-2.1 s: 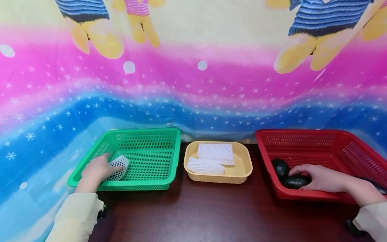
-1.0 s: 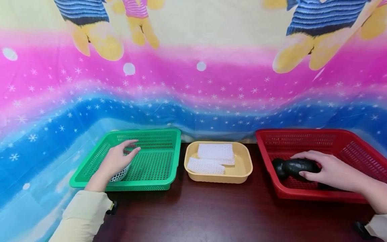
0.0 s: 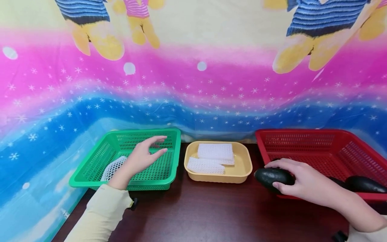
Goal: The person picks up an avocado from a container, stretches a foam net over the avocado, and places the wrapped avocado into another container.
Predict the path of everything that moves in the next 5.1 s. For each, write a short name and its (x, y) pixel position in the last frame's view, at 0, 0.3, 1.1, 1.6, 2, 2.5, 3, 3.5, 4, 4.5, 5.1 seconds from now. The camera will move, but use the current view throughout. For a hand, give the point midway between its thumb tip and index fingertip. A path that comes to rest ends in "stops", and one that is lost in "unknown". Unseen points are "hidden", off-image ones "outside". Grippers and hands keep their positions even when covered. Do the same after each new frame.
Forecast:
dark green avocado: (274, 179) (262, 186) (239, 200) (236, 204) (235, 200) (235, 201) (235, 206) stops
white foam net sleeve: (206, 166) (206, 166) (206, 166) (206, 166) (211, 166) (211, 166) (213, 166) (214, 160) (215, 158) (212, 160) (208, 175)
left hand: (169, 144) (178, 146) (204, 159) (206, 163) (205, 163) (205, 164) (205, 162) (206, 157) (206, 156) (202, 160) (196, 173)
right hand: (271, 177) (259, 184) (237, 201) (233, 204) (232, 201) (234, 204) (234, 205) (234, 206) (235, 205) (238, 196) (243, 187)

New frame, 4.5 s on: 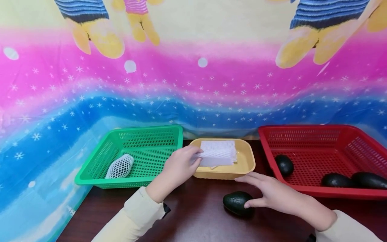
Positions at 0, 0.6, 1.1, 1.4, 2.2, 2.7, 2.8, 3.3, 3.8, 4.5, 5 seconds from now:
white foam net sleeve: (214, 158) (209, 173) (211, 183) (212, 188) (211, 194) (212, 192) (213, 193) (214, 192) (214, 193) (216, 195) (218, 193)
left hand: (204, 157) (199, 171) (203, 182) (207, 188) (208, 189) (203, 185) (203, 185) (207, 190) (214, 193) (203, 186) (213, 197)
right hand: (241, 193) (246, 184) (235, 193) (231, 196) (228, 198) (234, 198) (235, 198) (234, 198) (228, 200) (237, 199) (228, 196)

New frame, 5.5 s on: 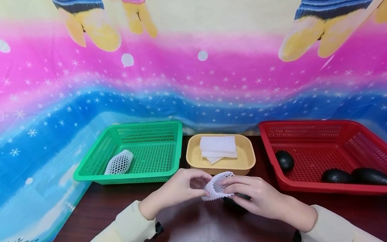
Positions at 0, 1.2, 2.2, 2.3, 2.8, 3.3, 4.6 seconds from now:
white foam net sleeve: (218, 187) (215, 191) (215, 189) (214, 189) (210, 188) (201, 183) (197, 188)
left hand: (214, 189) (213, 193) (208, 194) (211, 194) (217, 195) (208, 186) (201, 193)
right hand: (228, 196) (230, 197) (230, 195) (229, 195) (223, 197) (230, 187) (240, 202)

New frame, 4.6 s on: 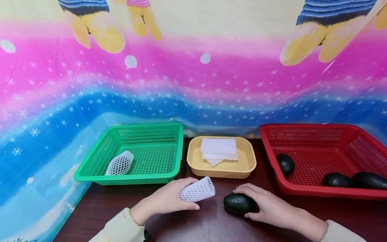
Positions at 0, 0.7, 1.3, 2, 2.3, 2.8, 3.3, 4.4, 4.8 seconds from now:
dark green avocado: (241, 204) (239, 192) (236, 190) (232, 187) (229, 189) (227, 188) (222, 188) (218, 189) (219, 184)
white foam net sleeve: (198, 190) (200, 193) (209, 192) (213, 187) (213, 187) (213, 187) (213, 187) (218, 189) (218, 184)
left hand: (202, 196) (204, 198) (213, 196) (217, 187) (218, 188) (218, 188) (219, 188) (222, 190) (217, 184)
right hand: (240, 205) (241, 196) (238, 192) (235, 190) (235, 191) (236, 190) (233, 191) (234, 191) (240, 186)

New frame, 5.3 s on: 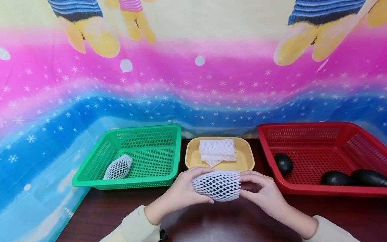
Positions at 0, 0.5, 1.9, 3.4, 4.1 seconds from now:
dark green avocado: (216, 186) (214, 188) (202, 179) (145, 150) (144, 159)
white foam net sleeve: (217, 186) (215, 188) (205, 178) (147, 149) (144, 159)
left hand: (217, 186) (216, 188) (204, 179) (147, 151) (144, 159)
right hand: (238, 187) (233, 189) (240, 183) (310, 150) (333, 170)

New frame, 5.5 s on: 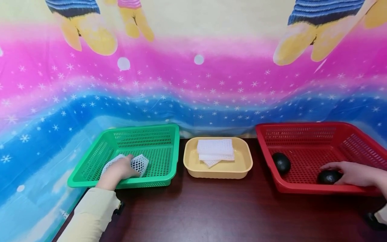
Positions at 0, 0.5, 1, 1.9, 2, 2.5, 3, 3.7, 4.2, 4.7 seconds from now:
white foam net sleeve: (138, 165) (135, 165) (134, 165) (130, 168) stops
dark avocado with a pale patch: hidden hidden hidden (325, 164) (324, 163) (308, 164) (285, 177) (255, 194) (243, 202) (240, 207)
left hand: (137, 165) (135, 165) (134, 162) (135, 155) (137, 152) (147, 145) (158, 142) (180, 142) (196, 143) (212, 146)

